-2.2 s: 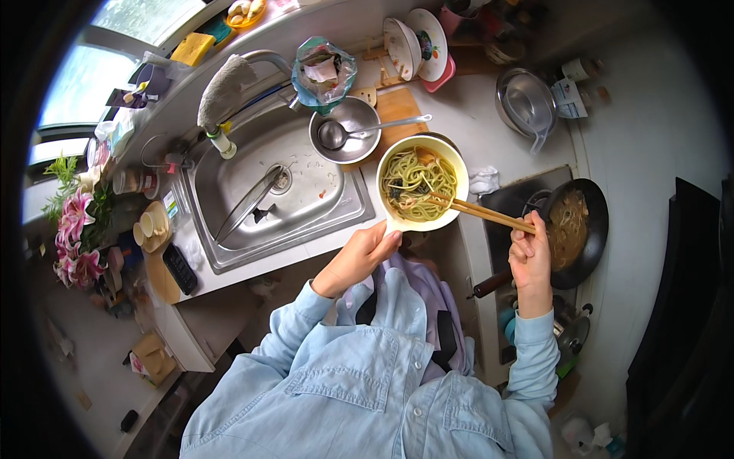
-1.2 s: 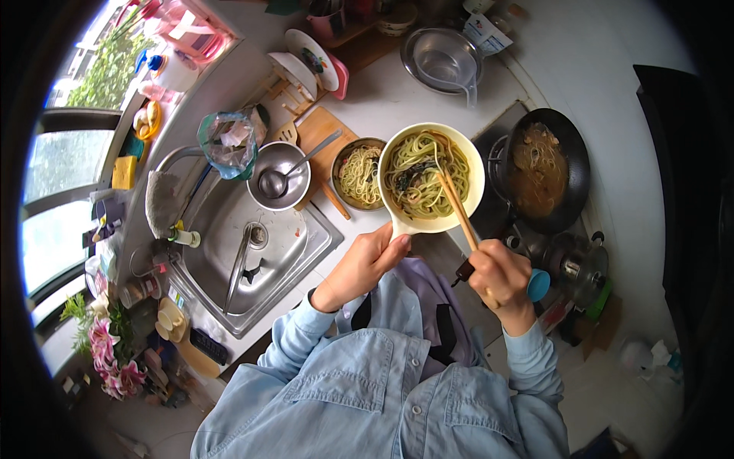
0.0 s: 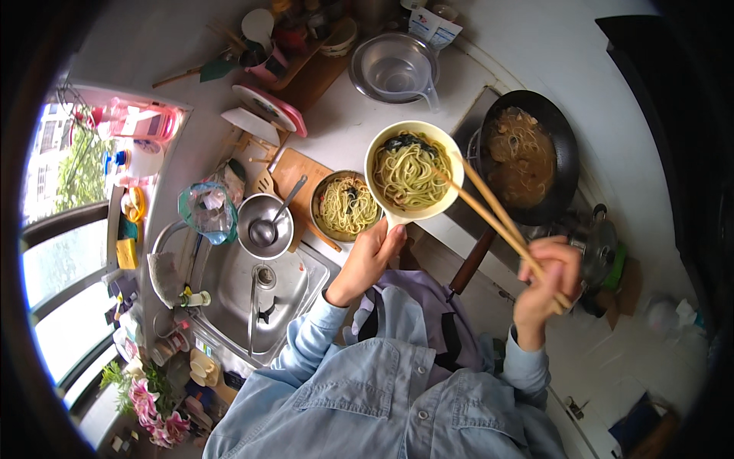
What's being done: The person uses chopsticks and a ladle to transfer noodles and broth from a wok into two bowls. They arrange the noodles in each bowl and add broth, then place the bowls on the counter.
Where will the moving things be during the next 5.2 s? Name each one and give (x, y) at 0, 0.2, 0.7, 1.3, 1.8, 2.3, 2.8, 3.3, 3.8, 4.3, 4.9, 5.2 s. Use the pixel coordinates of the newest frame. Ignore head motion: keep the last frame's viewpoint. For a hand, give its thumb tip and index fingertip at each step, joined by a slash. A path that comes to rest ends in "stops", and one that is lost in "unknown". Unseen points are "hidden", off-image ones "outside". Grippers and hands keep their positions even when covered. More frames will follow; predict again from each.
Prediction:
pale yellow bowl with handle: (414, 170) (404, 159) (393, 139) (381, 137) (379, 133) stops
pair of wooden chopsticks: (505, 229) (575, 241) (591, 287) (594, 293) (594, 294) (597, 281) hidden hidden hidden hidden hidden hidden
steel bowl of noodles: (345, 207) (345, 207) (345, 207) (345, 207) (345, 207) (345, 207) (345, 207) (345, 207) (345, 207) (347, 213) (350, 203) (359, 213)
steel ladle: (275, 218) (275, 218) (275, 218) (275, 218) (275, 218) (275, 218) (275, 218) (279, 213) (269, 219) (253, 231) (346, 200) (414, 205)
left hand: (400, 227)/(400, 240) (391, 212)/(394, 224) (404, 176)/(411, 187) (400, 163)/(411, 177) (397, 156)/(407, 167) (399, 154)/(408, 159) (427, 202)/(415, 196) (355, 294)/(361, 286) (355, 256)/(348, 249) (347, 230)/(334, 222) (348, 227)/(332, 214) (349, 240)/(332, 224)
right hand: (557, 259)/(539, 252) (625, 291)/(608, 281) (615, 325)/(603, 320) (616, 328)/(607, 322) (618, 330)/(608, 325) (623, 314)/(612, 307) (506, 183)/(492, 181) (309, 168)/(318, 150) (285, 176)/(284, 172) (263, 210)/(259, 208) (433, 196)/(424, 195) (477, 253)/(469, 242)

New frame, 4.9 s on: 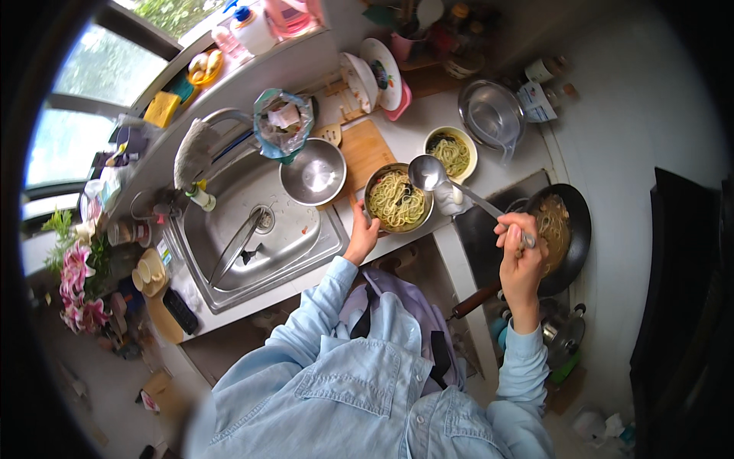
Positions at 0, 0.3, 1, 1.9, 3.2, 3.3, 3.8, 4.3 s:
pair of wooden chopsticks: hidden hidden (570, 368) (572, 349) (600, 350) (593, 349) (567, 347) (583, 362)
steel bowl of noodles: (398, 199) (415, 210) (547, 245) (564, 248) (551, 251) stops
steel ladle: (459, 189) (495, 224) (557, 286) (546, 290) (607, 296) (603, 292) (581, 293) (599, 299)
left hand: (377, 218)/(368, 199) (383, 229)/(375, 206) (505, 244)/(506, 219) (526, 245)/(525, 222) (510, 248)/(514, 223) (513, 248)/(516, 224) (516, 251)/(520, 226) (514, 254)/(514, 228)
right hand: (512, 225)/(503, 221) (517, 283)/(516, 272) (540, 369)/(548, 367) (556, 355)/(558, 353) (615, 364)/(607, 355) (606, 358)/(599, 350) (589, 357)/(581, 350) (591, 380)/(588, 370)

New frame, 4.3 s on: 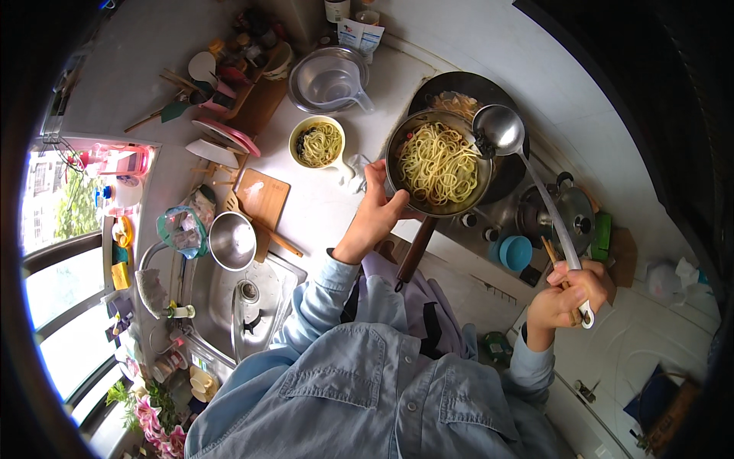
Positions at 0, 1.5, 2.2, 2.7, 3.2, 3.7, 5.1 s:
pair of wooden chopsticks: (557, 266) (536, 269) hidden hidden hidden hidden (531, 246)
steel bowl of noodles: (439, 163) (443, 164) (436, 161) (362, 180) (356, 204) (361, 195) (384, 179)
steel ladle: (530, 172) (483, 204) (485, 197) (525, 139) (495, 125) (478, 161) (515, 169)
left hand: (407, 191)/(394, 165) (411, 192)/(400, 164) (404, 191)/(393, 160) (338, 214)/(323, 189) (333, 237)/(318, 214) (340, 229)/(325, 207) (354, 212)/(345, 180)
right hand: (581, 287)/(574, 271) (499, 305)/(502, 300) (537, 289)/(531, 276) (539, 183)/(538, 173) (515, 150)/(512, 143) (513, 172)/(506, 178) (573, 205)/(562, 205)

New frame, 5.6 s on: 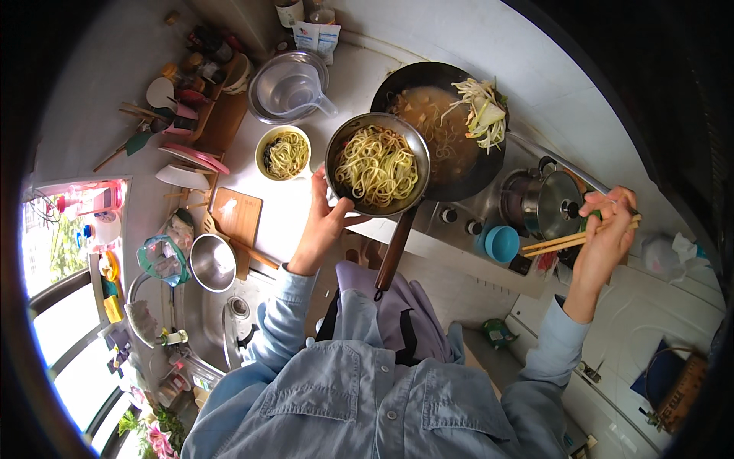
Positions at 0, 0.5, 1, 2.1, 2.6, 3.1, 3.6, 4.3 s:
pair of wooden chopsticks: (568, 241) (534, 249) hidden (505, 208) (500, 214) (558, 204) (438, 217) (415, 190)
steel bowl of noodles: (377, 164) (423, 131) (411, 139) (350, 175) (376, 172) (381, 171) (361, 179) (287, 184)
steel ladle: (533, 147) (500, 154) (488, 138) (468, 125) (470, 129) stops
left hand: (349, 198)/(333, 160) (391, 159)/(384, 126) (378, 170)/(373, 135) (324, 215)/(312, 181) (346, 211)/(333, 172) (354, 215)/(338, 174) (327, 228)/(311, 178) (267, 235)/(247, 190)
right hand: (625, 196)/(611, 193) (564, 210)/(550, 211) (533, 241)/(528, 233) (523, 144)/(517, 140) (521, 157)/(515, 150) (616, 237)/(592, 228) (480, 251)/(484, 242) (509, 191)/(481, 219)

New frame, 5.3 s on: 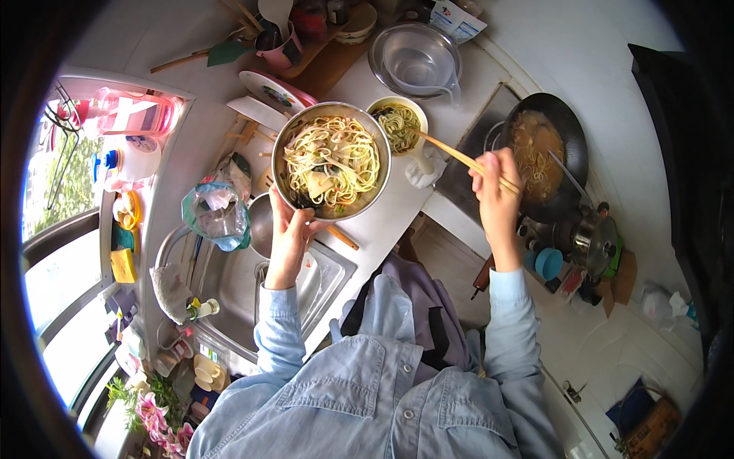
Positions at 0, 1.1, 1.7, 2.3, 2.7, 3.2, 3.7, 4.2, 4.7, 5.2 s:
pair of wooden chopsticks: (467, 161) (454, 229) (495, 212) (474, 219) (516, 201) (528, 171) (519, 170) (499, 197) (449, 190) (498, 177)
steel bowl of noodles: (331, 161) (417, 161) (409, 158) (408, 156) (406, 155) (384, 155) (368, 161) (379, 157) (394, 160) (385, 156)
left hand: (307, 211)/(283, 174) (381, 207)/(358, 152) (375, 203)/(352, 153) (374, 202)/(354, 150) (373, 200)/(350, 149) (355, 201)/(328, 155) (342, 206)/(316, 170) (349, 204)/(322, 161) (362, 206)/(337, 158) (354, 201)/(332, 157)
right hand: (488, 155)/(482, 171) (456, 305)/(478, 278) (574, 248)/(539, 247) (540, 266)/(517, 256) (581, 228)/(557, 236) (583, 207)/(565, 218) (580, 201)/(561, 213) (566, 227)/(541, 234) (500, 209)/(492, 209) (569, 214)/(556, 217)

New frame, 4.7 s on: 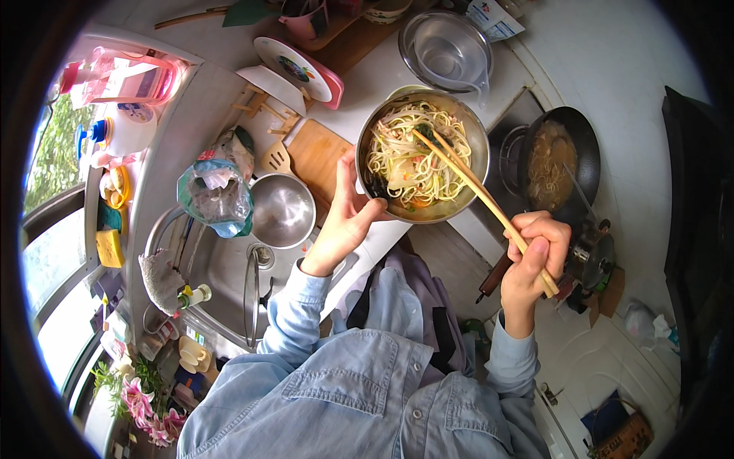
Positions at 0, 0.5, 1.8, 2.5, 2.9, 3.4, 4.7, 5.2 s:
pair of wooden chopsticks: (487, 203) (533, 195) (487, 155) (571, 312) (558, 258) hidden hidden hidden
steel bowl of noodles: (422, 156) (412, 151) (356, 157) (404, 169) (439, 182) (453, 183) (452, 178) (458, 172)
steel ladle: (575, 184) (575, 184) (575, 184) (575, 184) (578, 184) (592, 174) (586, 174) (576, 200)
left hand: (382, 202)/(359, 146) (374, 195)/(353, 143) (325, 205)/(298, 167) (369, 209)/(339, 161) (407, 217)/(387, 165) (421, 216)/(414, 167) (421, 211)/(413, 163) (433, 202)/(411, 153)
right hand: (537, 233)/(526, 229) (594, 246)/(581, 245) (510, 164)/(505, 166) (617, 286)/(612, 280) (595, 217)/(588, 218) (605, 185)/(600, 183) (594, 194)/(589, 194) (575, 226)/(569, 230)

